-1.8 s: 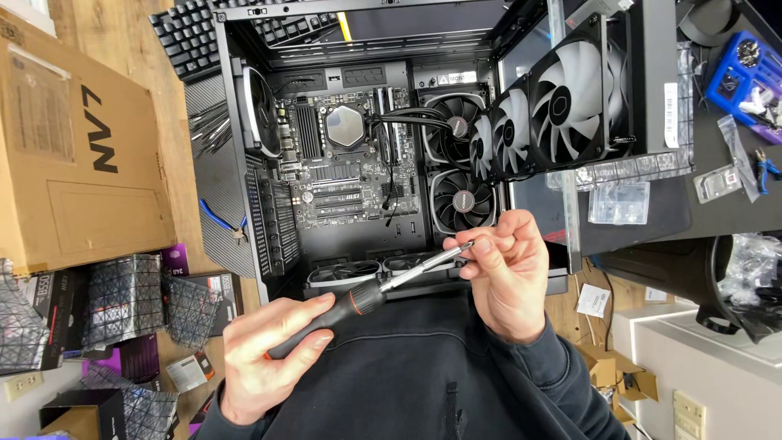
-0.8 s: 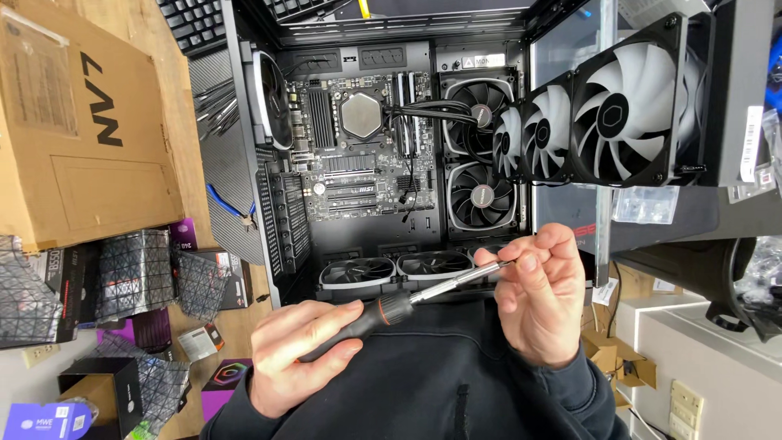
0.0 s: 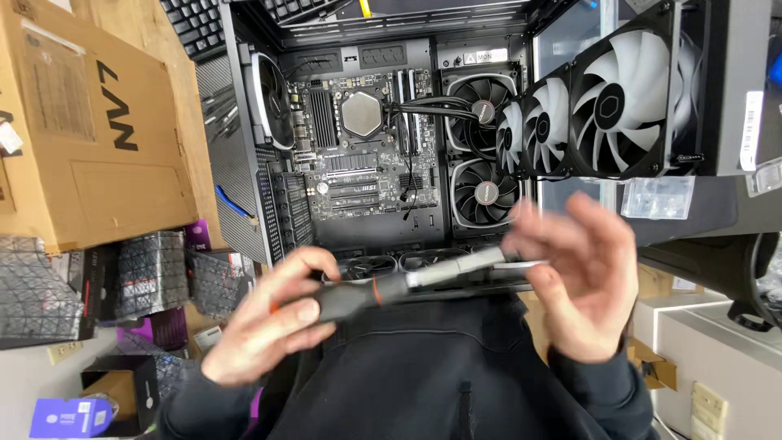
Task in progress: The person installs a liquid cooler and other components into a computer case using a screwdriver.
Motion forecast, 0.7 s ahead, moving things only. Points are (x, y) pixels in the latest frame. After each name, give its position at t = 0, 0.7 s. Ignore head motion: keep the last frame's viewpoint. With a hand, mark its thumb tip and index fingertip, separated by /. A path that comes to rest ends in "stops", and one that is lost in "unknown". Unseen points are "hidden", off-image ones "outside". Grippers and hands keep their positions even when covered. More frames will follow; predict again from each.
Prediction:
black and orange screwdriver: (385, 290) (433, 161)
left hand: (320, 303)/(338, 282) (432, 173)/(433, 154)
right hand: (548, 265)/(576, 223) (613, 241)/(660, 212)

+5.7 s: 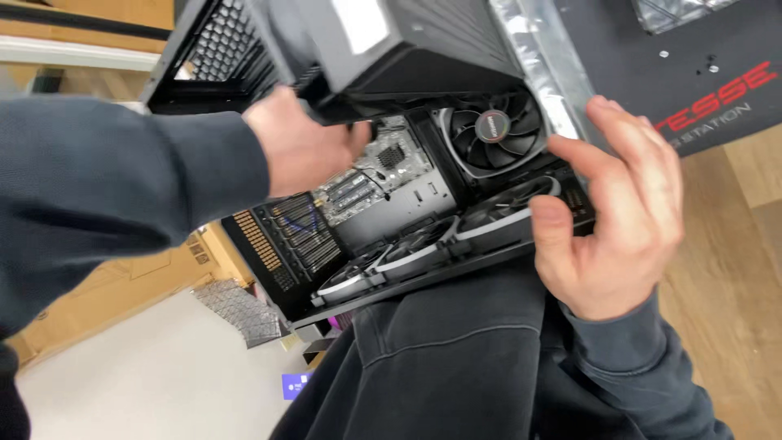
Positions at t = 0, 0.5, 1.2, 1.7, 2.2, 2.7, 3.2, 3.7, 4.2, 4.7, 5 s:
black and orange screwdriver: (364, 130) (356, 132) (364, 132) (369, 132) (296, 225) (232, 284) (237, 273) (259, 301) (254, 326) (256, 365) (245, 321)
small screw: (712, 68) (712, 68) (712, 68) (712, 68) (712, 68) (560, 132) (446, 180) (352, 219) (356, 233) (322, 306) hidden
left hand: (339, 143)/(358, 113) (346, 141)/(333, 121) (354, 162)/(343, 165) (338, 152)/(362, 125) (276, 256)/(274, 218) (215, 332)/(232, 304) (213, 312)/(236, 286) (229, 338)/(245, 296) (228, 366)/(241, 319) (233, 398)/(238, 356) (190, 352)/(242, 314)
right hand: (545, 198)/(557, 139) (539, 202)/(552, 143) (534, 186)/(556, 138) (527, 187)/(565, 139) (708, 89)/(715, 66) (731, 48)/(742, 42) outside (299, 203)/(300, 158) (295, 239)/(308, 201) (274, 315)/(282, 302) (306, 273)/(283, 209)

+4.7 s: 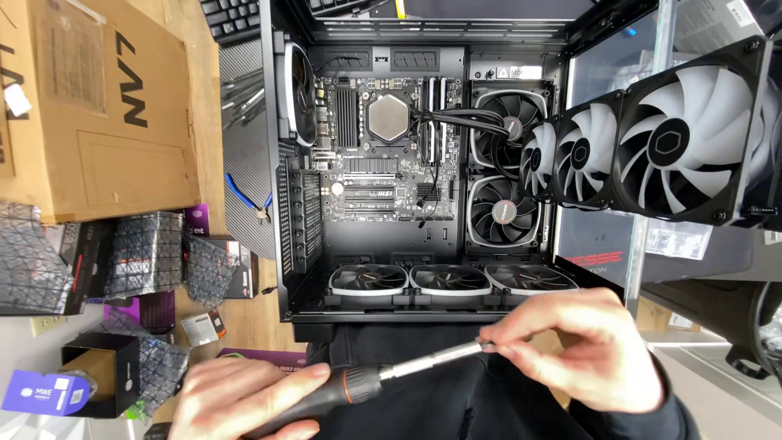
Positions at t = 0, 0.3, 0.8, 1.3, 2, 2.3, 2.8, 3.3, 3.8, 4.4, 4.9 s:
black and orange screwdriver: (359, 384) (368, 332) (441, 27) (463, 54) (473, 57) (465, 54) (466, 60) (479, 69) (479, 69) (485, 70) (474, 59)
left hand: (319, 418)/(326, 367) (304, 353)/(333, 319) (443, 42)/(435, 16) (457, 67)/(460, 37) (468, 63)/(455, 56) (459, 61)/(443, 55) (464, 56)/(447, 55) (460, 52)/(453, 48) (476, 69)/(440, 58) (469, 65)/(465, 62) (468, 47)/(445, 41)
right hand: (504, 350)/(498, 338) (529, 321)/(552, 269) (544, 289)/(543, 274) (577, 303)/(553, 279) (609, 311)/(571, 282) (615, 317)/(577, 280) (620, 321)/(580, 282) (622, 318)/(585, 283) (629, 321)/(587, 283) (623, 323)/(587, 286) (623, 323)/(583, 285)

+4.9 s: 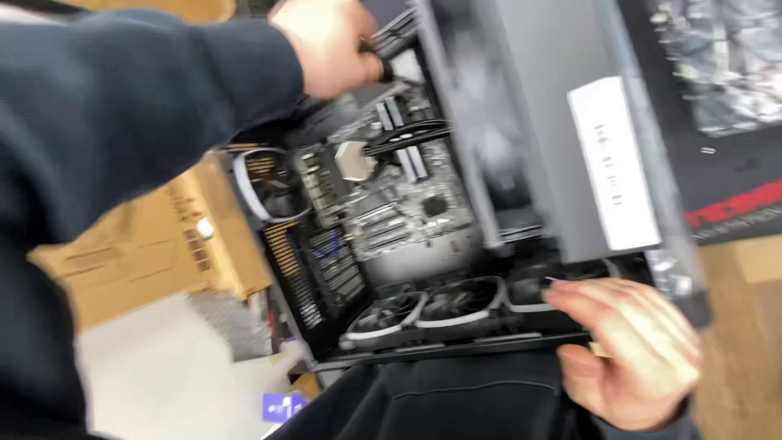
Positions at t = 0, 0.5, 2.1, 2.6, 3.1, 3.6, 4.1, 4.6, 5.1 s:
black and orange screwdriver: (381, 67) (373, 85) (357, 67) (313, 272) (282, 416) outside outside outside outside
left hand: (363, 64)/(344, 72) (346, 88)/(354, 81) (362, 89)/(332, 75) unknown
right hand: (567, 354)/(547, 294) (574, 348)/(553, 292) (743, 187)/(755, 177) (736, 145)/(748, 146) outside outside outside outside outside

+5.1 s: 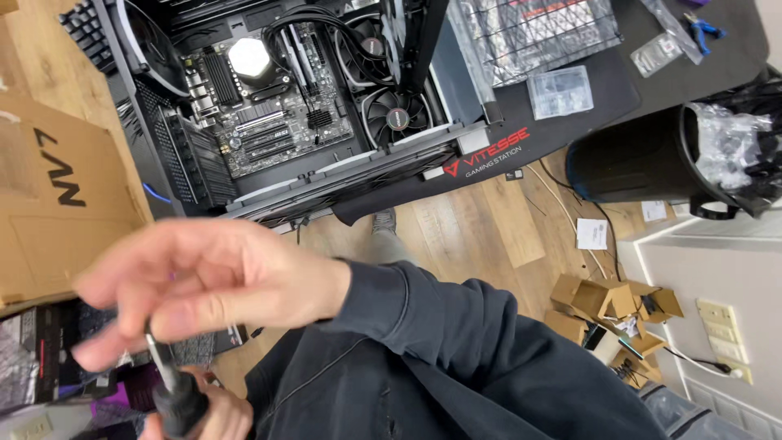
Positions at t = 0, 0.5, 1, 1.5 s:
black and orange screwdriver: (178, 394) (175, 160) (220, 155) (216, 153)
left hand: (153, 415)/(198, 387) (169, 182)/(161, 155) (221, 169)/(202, 164) (216, 168)/(198, 161)
right hand: (165, 320)/(116, 276) (508, 107)/(459, 130) (410, 109)/(393, 126) (395, 128)/(383, 139)

